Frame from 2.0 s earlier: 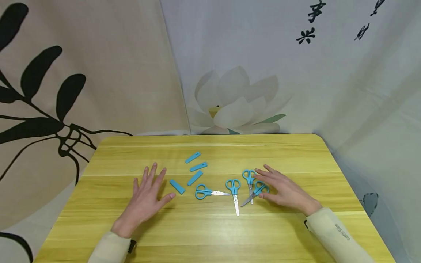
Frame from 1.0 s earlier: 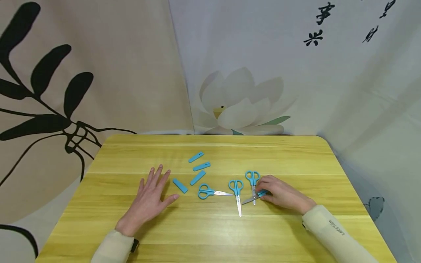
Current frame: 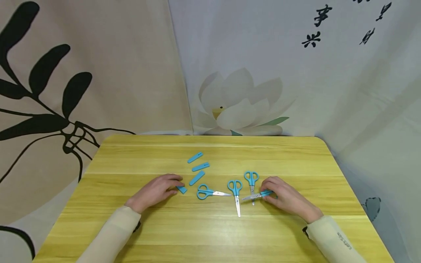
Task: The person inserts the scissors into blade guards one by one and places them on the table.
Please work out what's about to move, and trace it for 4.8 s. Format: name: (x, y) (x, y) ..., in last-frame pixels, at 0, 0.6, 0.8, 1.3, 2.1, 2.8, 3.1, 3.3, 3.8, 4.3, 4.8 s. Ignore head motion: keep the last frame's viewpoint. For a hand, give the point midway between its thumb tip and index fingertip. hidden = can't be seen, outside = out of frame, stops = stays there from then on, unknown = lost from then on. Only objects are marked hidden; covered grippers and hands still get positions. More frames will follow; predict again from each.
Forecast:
blue-handled scissors: (261, 194) (256, 192) (251, 190) (242, 189) (231, 191) (230, 191) (229, 191) (229, 191) (227, 191) (225, 191) (223, 192)
blue blade guard: (182, 189) (182, 188) (186, 188) (195, 189) (204, 191) (205, 191) (207, 192) (207, 192) stops
left hand: (177, 189) (178, 188) (183, 189) (192, 191) (200, 193) (202, 194) (203, 194) (204, 193) (205, 193) stops
right hand: (258, 196) (252, 192) (248, 191) (239, 190) (228, 192) (226, 192) (225, 192) (224, 193) (223, 192) (221, 192) (219, 194)

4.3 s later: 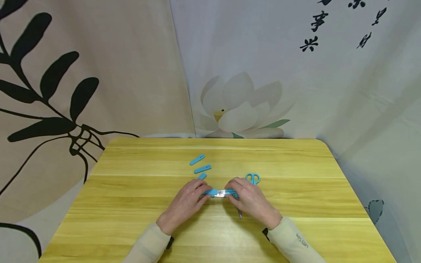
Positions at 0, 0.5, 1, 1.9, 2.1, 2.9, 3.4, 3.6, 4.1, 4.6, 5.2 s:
blue-handled scissors: (226, 192) (225, 193) (224, 193) (223, 193) (223, 193) (224, 193) (223, 193) (221, 195) (206, 191) (175, 182) (171, 182)
blue blade guard: (212, 192) (212, 194) (212, 193) (212, 192) (213, 192) (214, 192) (215, 193) (213, 195) (196, 191) (165, 182) (161, 181)
left hand: (208, 193) (209, 194) (209, 193) (210, 193) (210, 193) (211, 193) (213, 194) (211, 196) (193, 190) (165, 182) (161, 182)
right hand: (222, 193) (220, 194) (219, 193) (218, 192) (218, 193) (218, 193) (217, 194) (216, 195) (225, 188) (234, 185) (236, 187)

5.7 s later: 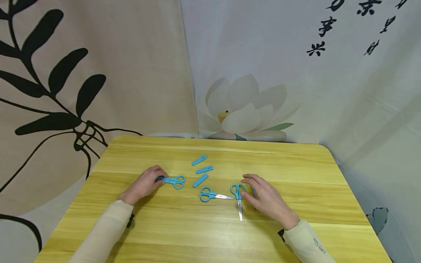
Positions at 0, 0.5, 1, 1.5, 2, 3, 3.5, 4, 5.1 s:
blue-handled scissors: (253, 190) (253, 190) (253, 190) (253, 190) (252, 191) (261, 196) stops
left hand: (163, 181) (165, 179) (169, 179) (173, 182) (185, 189) (199, 178) (202, 176) (201, 178) (202, 180)
right hand: (238, 188) (239, 188) (243, 187) (244, 188) (249, 192) (256, 197) (261, 196) stops

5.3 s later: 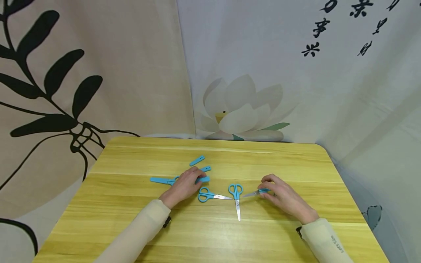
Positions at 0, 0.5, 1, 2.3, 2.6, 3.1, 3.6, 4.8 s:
blue-handled scissors: (259, 191) (256, 190) (252, 189) (237, 190) (234, 191) (233, 191) stops
blue blade guard: (204, 180) (203, 180) (202, 183) (207, 191) stops
left hand: (201, 179) (200, 181) (199, 184) (203, 192) stops
right hand: (255, 194) (252, 191) (247, 191) (233, 192) (230, 193) stops

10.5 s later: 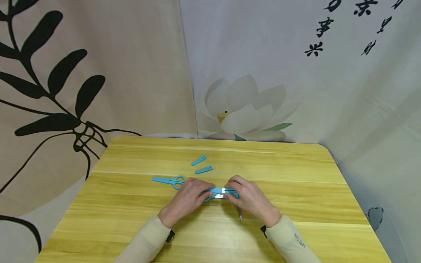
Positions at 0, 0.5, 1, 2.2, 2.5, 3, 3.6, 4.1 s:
blue-handled scissors: (226, 191) (227, 191) (227, 191) (223, 193) (222, 194) (206, 195) (179, 199) (168, 198)
blue blade guard: (215, 190) (215, 190) (216, 190) (215, 192) (211, 193) (195, 194) (168, 196) (156, 195)
right hand: (221, 193) (221, 193) (221, 193) (218, 194) (220, 191) (229, 191) (232, 192) (232, 193)

